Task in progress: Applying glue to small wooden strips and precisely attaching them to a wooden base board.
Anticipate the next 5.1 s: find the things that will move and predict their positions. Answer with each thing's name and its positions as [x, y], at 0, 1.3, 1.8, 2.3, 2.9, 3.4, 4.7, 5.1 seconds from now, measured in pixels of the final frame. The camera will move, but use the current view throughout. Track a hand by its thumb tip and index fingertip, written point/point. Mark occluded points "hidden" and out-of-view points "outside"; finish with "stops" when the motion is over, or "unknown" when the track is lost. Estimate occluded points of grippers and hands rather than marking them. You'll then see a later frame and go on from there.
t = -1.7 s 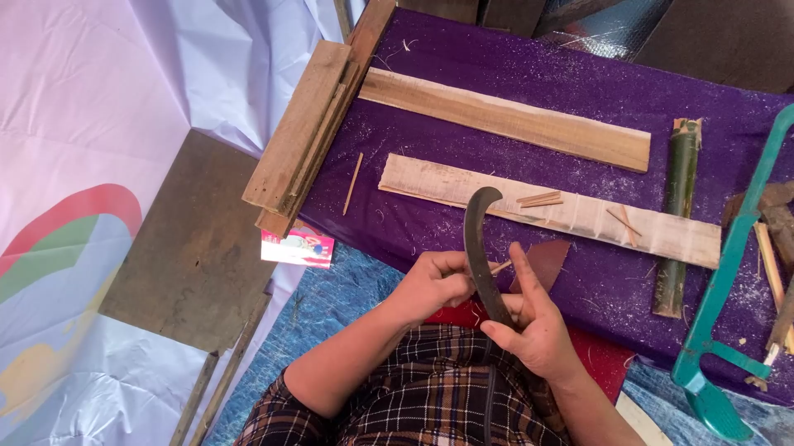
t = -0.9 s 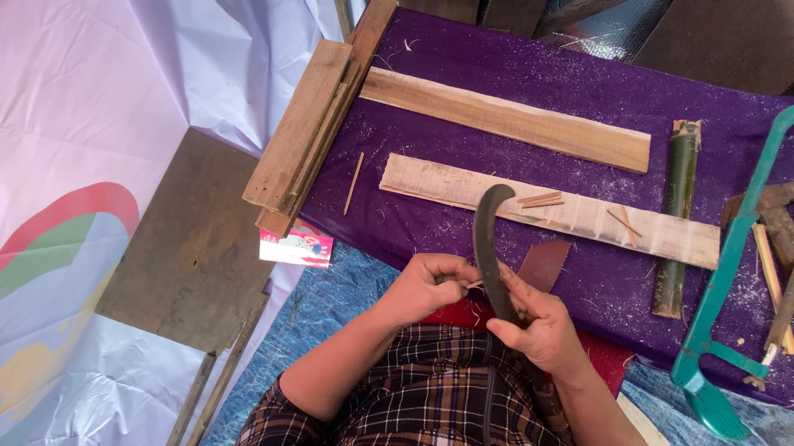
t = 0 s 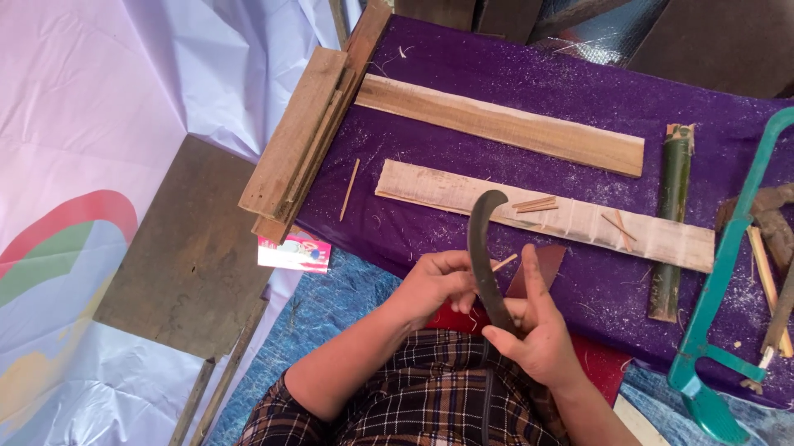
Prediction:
curved machete knife: [486, 285] [536, 289] [523, 299] [477, 301] [473, 301] [475, 298] [506, 285] [505, 282]
small wooden stick: [499, 266] [527, 235] [627, 236] [619, 234] stops
small wooden stick with a dark side: [533, 202] [533, 202] [533, 202] [533, 202] [530, 203] [531, 203] [523, 272] [517, 264]
left hand: [482, 279]/[491, 275] [508, 245]/[514, 252] [617, 219]/[606, 225] [523, 214]/[519, 205] [517, 204]/[513, 207] [518, 206]/[520, 210] [498, 279]/[500, 283] [491, 274]/[500, 279]
right hand: [486, 329]/[532, 248] [535, 337]/[552, 269] [525, 354]/[548, 276] [489, 362]/[498, 288] [483, 358]/[492, 279] [488, 357]/[496, 277] [504, 327]/[551, 251] [504, 327]/[552, 248]

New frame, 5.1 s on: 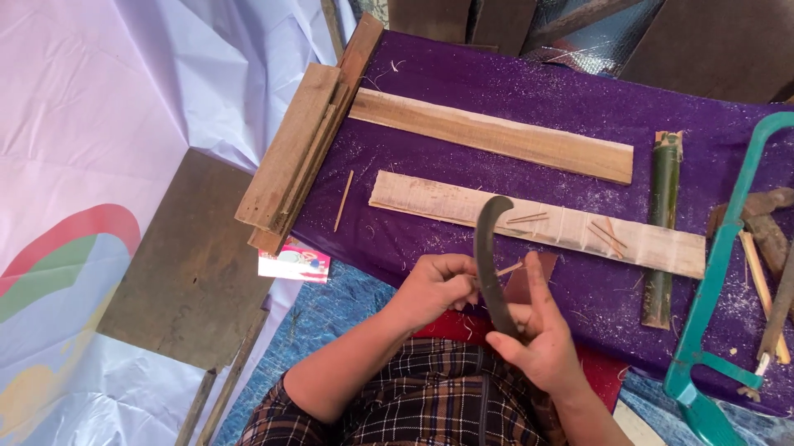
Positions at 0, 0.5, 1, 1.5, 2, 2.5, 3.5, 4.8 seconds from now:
curved machete knife: [490, 290] [510, 288] [517, 286] [487, 292] [494, 288] [482, 295] [472, 295] [522, 290]
small wooden stick with a dark side: [504, 271] [488, 269] [485, 288] [502, 277] [480, 296] [505, 284] [493, 274] [488, 283]
left hand: [476, 282]/[485, 287] [471, 280]/[488, 271] [473, 296]/[485, 288] [486, 292]/[500, 280] [475, 299]/[484, 292] [485, 289]/[499, 284] [473, 284]/[491, 273] [469, 281]/[489, 281]
right hand: [490, 335]/[536, 255] [506, 334]/[526, 255] [507, 321]/[522, 263] [488, 337]/[530, 254] [493, 337]/[520, 264] [484, 341]/[528, 257] [473, 337]/[517, 253] [525, 341]/[511, 272]

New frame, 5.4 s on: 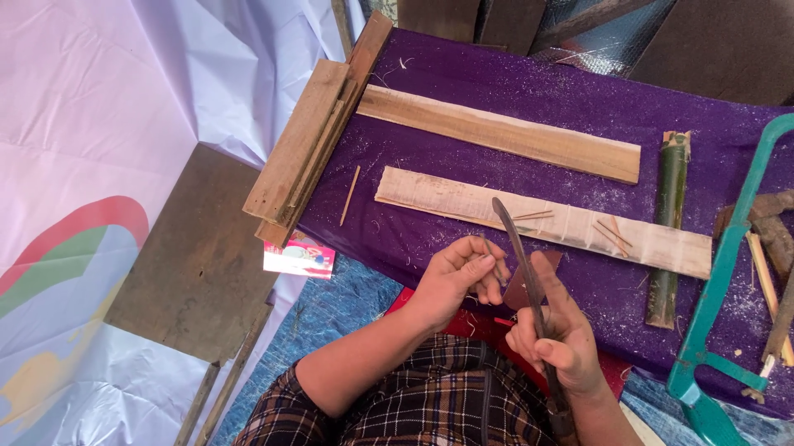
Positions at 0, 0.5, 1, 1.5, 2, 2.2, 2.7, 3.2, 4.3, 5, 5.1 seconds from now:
curved machete knife: [531, 287] [504, 291] [513, 289] [494, 292] [503, 288] [490, 293] [491, 289] [498, 287] [528, 278] [511, 282] [498, 285]
small wooden stick with a dark side: [489, 261] [513, 278] [500, 285] [512, 277] [514, 271] [512, 275] [511, 277] [486, 293] [489, 288] [485, 288] [479, 284]
left hand: [492, 259]/[496, 260] [501, 284]/[520, 280] [486, 292]/[505, 283] [497, 283]/[512, 282] [490, 284]/[501, 287] [498, 280]/[501, 291] [499, 282]/[506, 289] [483, 294]/[483, 303] [466, 298]/[491, 287] [467, 296]/[492, 283] [469, 288]/[488, 278]
right hand: [533, 344]/[535, 255] [503, 334]/[525, 262] [510, 336]/[520, 262] [495, 336]/[538, 256] [500, 338]/[541, 255] [490, 339]/[536, 255] [492, 337]/[536, 253] [493, 332]/[516, 266] [519, 314]/[530, 261] [503, 324]/[515, 267] [496, 337]/[523, 261]

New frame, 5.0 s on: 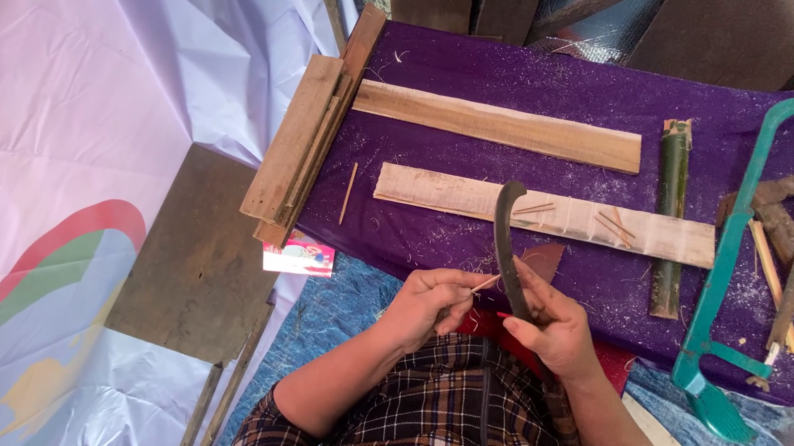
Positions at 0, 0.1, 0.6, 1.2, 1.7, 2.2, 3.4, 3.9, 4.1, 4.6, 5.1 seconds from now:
curved machete knife: [511, 278] [498, 281] [504, 281] [488, 283] [491, 287] [516, 274] [510, 287] [480, 301] [480, 295] [480, 295] [507, 278]
small wooden stick with a dark side: [485, 284] [479, 280] [484, 290] [481, 283] [498, 279] [486, 293] [490, 285] [480, 254] [496, 275] [496, 287] [480, 305]
left hand: [467, 293]/[492, 279] [469, 285]/[488, 274] [471, 295]/[490, 286] [467, 288]/[488, 283] [478, 295]/[491, 289] [465, 300]/[483, 301] [481, 290]/[490, 293] [483, 261]/[486, 270] [487, 277]/[499, 283] [484, 288]/[494, 298] [464, 307]/[480, 310]
right hand: [504, 319]/[514, 262] [497, 333]/[523, 256] [500, 331]/[509, 271] [490, 332]/[511, 262] [495, 336]/[513, 259] [511, 315]/[515, 262] [511, 340]/[512, 264] [485, 351]/[517, 260] [484, 345]/[528, 255] [481, 341]/[513, 265] [500, 327]/[513, 274]

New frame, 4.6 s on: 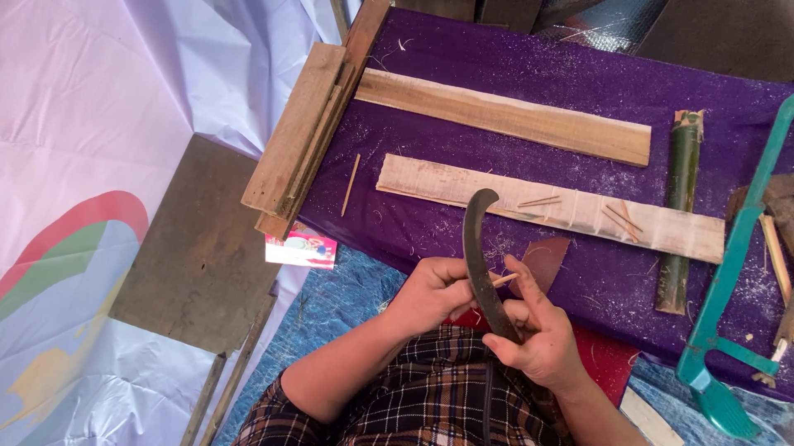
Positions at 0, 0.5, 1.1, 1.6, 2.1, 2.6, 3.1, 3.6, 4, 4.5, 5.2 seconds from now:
curved machete knife: [484, 289] [511, 272] [501, 277] [480, 287] [522, 264] [508, 302] [513, 293] [477, 303] [511, 280] [502, 274] [513, 272]
small wooden stick with a dark side: [500, 281] [483, 299] [487, 284] [499, 269] [486, 291] [614, 214] stops
small wooden stick: [538, 199] [538, 199] [538, 199] [538, 199] [538, 199] [538, 199] [538, 199] [523, 207] [528, 195] [525, 254] [497, 272]
left hand: [488, 282]/[498, 293] [468, 301]/[484, 304] [481, 284]/[493, 286] [486, 274]/[502, 273] [467, 298]/[487, 292] [596, 216]/[588, 222] [541, 199]/[543, 194] [525, 200]/[518, 205] [507, 201]/[508, 206] [505, 265]/[513, 262] [490, 278]/[496, 278]
right hand: [484, 335]/[518, 258] [504, 321]/[518, 268] [497, 323]/[506, 261] [483, 330]/[520, 245] [513, 309]/[529, 254] [520, 367]/[541, 277] [528, 353]/[542, 271] [491, 361]/[505, 274] [514, 338]/[545, 253] [501, 314]/[555, 238] [509, 314]/[530, 251]

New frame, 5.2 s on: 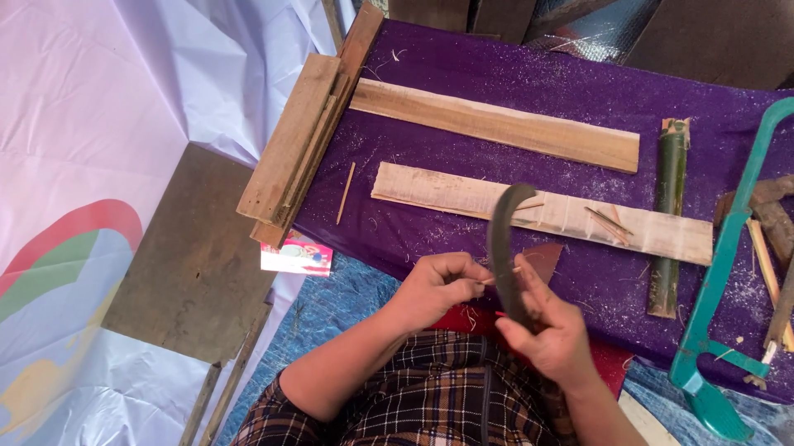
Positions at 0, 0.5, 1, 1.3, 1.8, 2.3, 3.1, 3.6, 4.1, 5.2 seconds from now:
curved machete knife: [505, 280] [484, 287] [492, 284] [517, 275] [487, 284] [481, 288] [515, 286] [494, 292] stops
small wooden stick: [489, 280] [510, 272] [506, 265] [493, 279] [504, 267] [499, 264] [491, 279] [473, 257] [496, 280] [496, 278]
left hand: [482, 286]/[488, 286] [487, 281]/[505, 273] [477, 277]/[487, 286] [476, 285]/[496, 278] [474, 280]/[499, 267] [475, 277]/[500, 262] [473, 280]/[495, 278] [477, 265]/[477, 267] [474, 288]/[470, 301] [475, 286]/[486, 283]
right hand: [501, 322]/[520, 259] [483, 331]/[537, 251] [491, 330]/[531, 254] [511, 317]/[526, 260] [486, 328]/[526, 250] [480, 329]/[527, 249] [514, 336]/[516, 262] [497, 345]/[498, 277] [485, 339]/[518, 262] [488, 338]/[512, 264]

